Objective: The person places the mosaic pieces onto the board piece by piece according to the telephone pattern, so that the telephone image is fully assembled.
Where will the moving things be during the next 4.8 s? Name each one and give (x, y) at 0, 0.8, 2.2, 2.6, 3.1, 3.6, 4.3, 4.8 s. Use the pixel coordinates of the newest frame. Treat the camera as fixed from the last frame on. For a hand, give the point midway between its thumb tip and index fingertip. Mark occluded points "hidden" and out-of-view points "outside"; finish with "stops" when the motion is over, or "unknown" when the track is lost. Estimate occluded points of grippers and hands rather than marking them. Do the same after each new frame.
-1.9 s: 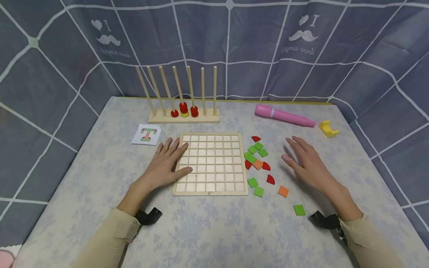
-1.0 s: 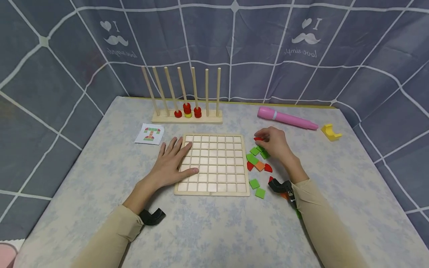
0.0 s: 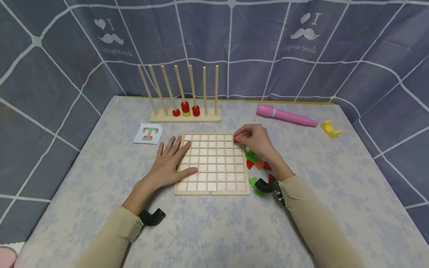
red quarter-circle mosaic piece: (237, 139) (227, 145) stops
green square mosaic piece: hidden hidden (259, 144) (260, 144) (235, 148) (230, 151) stops
right hand: (234, 137) (225, 142) (256, 145) (257, 141) (234, 144) (226, 149) (228, 150) (246, 143)

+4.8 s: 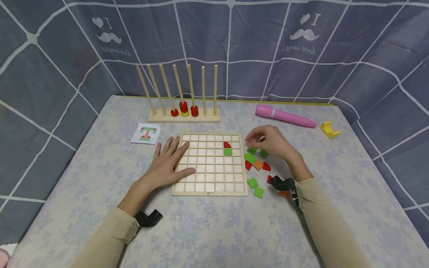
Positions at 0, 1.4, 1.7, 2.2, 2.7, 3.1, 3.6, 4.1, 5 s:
green square mosaic piece: (263, 153) (231, 140) (221, 143) stops
green square mosaic piece: (251, 150) hidden hidden hidden hidden hidden (252, 150) (250, 148) (216, 142)
right hand: (245, 144) (228, 142) (217, 144) (214, 146) (215, 146) (236, 143) (248, 149) (249, 150) (214, 143)

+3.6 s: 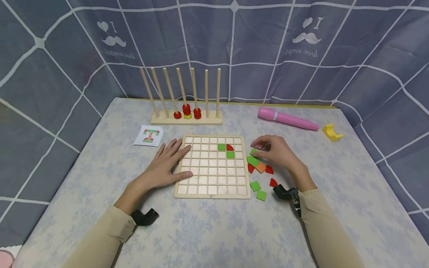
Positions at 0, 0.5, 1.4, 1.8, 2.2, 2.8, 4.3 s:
green square mosaic piece: (254, 152) (252, 150) (219, 144) (213, 147) stops
right hand: (250, 151) (251, 152) (216, 145) (210, 147) (211, 148) (216, 147) (252, 160)

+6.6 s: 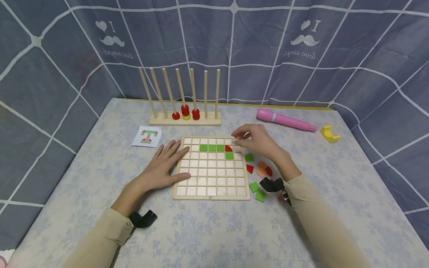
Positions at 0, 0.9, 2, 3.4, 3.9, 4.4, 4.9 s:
red quarter-circle mosaic piece: (269, 171) (269, 171) (234, 145) (194, 148) stops
right hand: (231, 140) (266, 172) (229, 146) (190, 149) (189, 148) (189, 150) (195, 145)

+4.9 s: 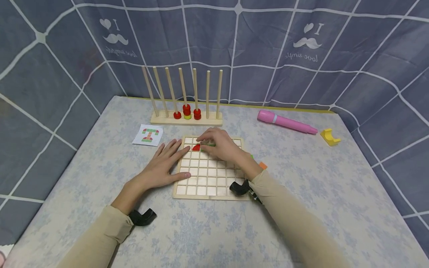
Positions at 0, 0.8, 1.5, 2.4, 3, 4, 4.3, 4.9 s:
green square mosaic piece: (250, 158) (250, 158) (248, 152) (201, 153) (194, 155) stops
orange square mosaic piece: (263, 165) (263, 165) (263, 165) (263, 165) (263, 165) (263, 165) (262, 166) (248, 153)
right hand: (197, 145) (247, 157) (246, 154) (196, 154) (194, 157) (259, 164) (261, 167) (247, 156)

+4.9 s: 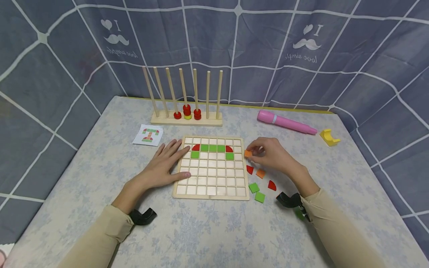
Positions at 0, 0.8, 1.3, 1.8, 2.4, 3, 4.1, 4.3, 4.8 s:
orange square mosaic piece: (248, 153) (215, 154) stops
orange square mosaic piece: (261, 173) (261, 173) (261, 173) (261, 173) (261, 173) (260, 169) (213, 163) stops
right hand: (246, 156) (212, 156) (208, 158) (222, 158) (252, 165) (258, 171) (209, 164) (208, 165) (233, 166)

